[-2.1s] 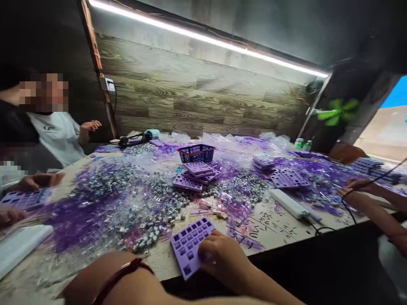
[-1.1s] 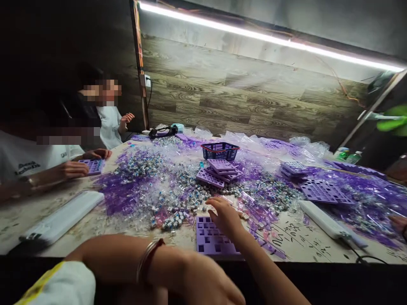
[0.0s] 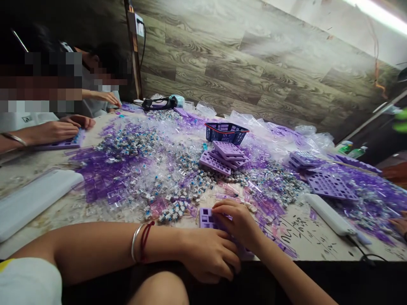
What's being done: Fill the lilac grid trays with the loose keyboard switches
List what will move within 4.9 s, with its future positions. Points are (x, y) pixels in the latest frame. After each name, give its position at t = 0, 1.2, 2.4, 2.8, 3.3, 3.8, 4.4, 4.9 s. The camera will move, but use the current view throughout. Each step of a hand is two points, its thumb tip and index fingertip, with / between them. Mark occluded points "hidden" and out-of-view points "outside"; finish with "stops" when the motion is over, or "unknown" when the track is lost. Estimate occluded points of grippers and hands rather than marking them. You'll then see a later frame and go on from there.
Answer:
left hand: (218, 280)/(223, 283) (218, 278)/(223, 279) (219, 279)/(220, 288) (217, 281)/(216, 289) (217, 282)/(216, 288) (217, 281)/(211, 285) (218, 281)/(210, 281) (218, 279)/(210, 281)
right hand: (217, 212)/(211, 215) (221, 191)/(212, 188) (227, 213)/(221, 207) (219, 211)/(212, 205) (216, 211)/(210, 209) (213, 213)/(208, 214) (217, 211)/(211, 209) (215, 212)/(210, 212)

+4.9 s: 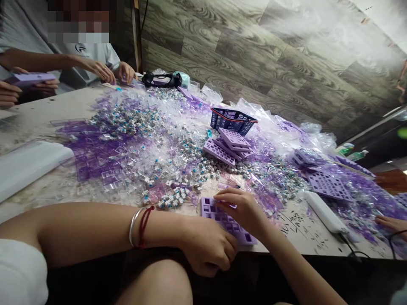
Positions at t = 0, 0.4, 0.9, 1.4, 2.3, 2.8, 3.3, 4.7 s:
left hand: (215, 267)/(208, 270) (216, 268)/(208, 270) (220, 254)/(216, 257) (204, 187)/(205, 192) (220, 199)/(222, 190) (219, 198)/(224, 194) (219, 197)/(224, 193) (230, 203)/(228, 194)
right hand: (217, 202)/(212, 201) (216, 204)/(214, 205) (214, 204)/(212, 204) (234, 191)/(228, 186) (228, 200)/(223, 199) (224, 202)/(219, 201) (226, 200)/(221, 201) (238, 204)/(232, 197)

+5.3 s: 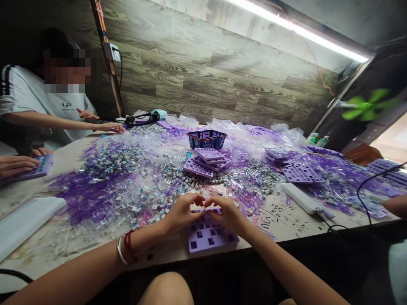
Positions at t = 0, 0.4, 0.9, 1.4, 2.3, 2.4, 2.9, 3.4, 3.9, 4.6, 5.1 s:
left hand: (203, 212)/(207, 205) (204, 211)/(207, 206) (205, 211)/(210, 199) (202, 213)/(212, 205) (204, 212)/(211, 210) (203, 212)/(209, 208) (193, 210)/(198, 204) (179, 191)/(186, 189) (183, 193)/(190, 191) (192, 210)/(199, 203) (196, 216)/(199, 214)
right hand: (210, 211)/(206, 208) (211, 212)/(207, 210) (210, 212)/(205, 215) (209, 211)/(205, 219) (210, 214)/(204, 217) (210, 215)/(202, 217) (204, 198)/(196, 195) (194, 191)/(186, 187) (210, 184)/(204, 184) (209, 200)/(205, 202) (210, 213)/(203, 212)

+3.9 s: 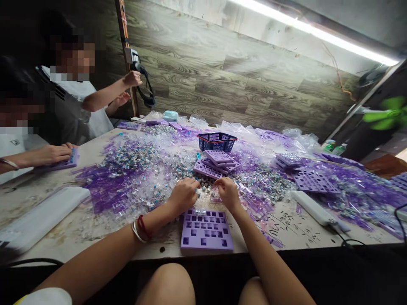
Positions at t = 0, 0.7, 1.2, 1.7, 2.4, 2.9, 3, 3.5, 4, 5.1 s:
left hand: (193, 191)/(199, 190) (202, 209)/(208, 202) (206, 215)/(208, 212) (207, 214)/(211, 213) (208, 215)/(211, 213) (207, 215)/(212, 214) (208, 215)/(212, 214) (207, 214)/(210, 214) (221, 217)/(222, 212) (217, 213)/(217, 212)
right hand: (219, 185)/(213, 185) (218, 201)/(213, 202) (218, 213)/(212, 211) (217, 213)/(211, 210) (219, 210)/(213, 214) (219, 211)/(217, 219) (220, 211)/(218, 219) (219, 210)/(214, 213) (217, 212)/(219, 209) (221, 214)/(216, 213)

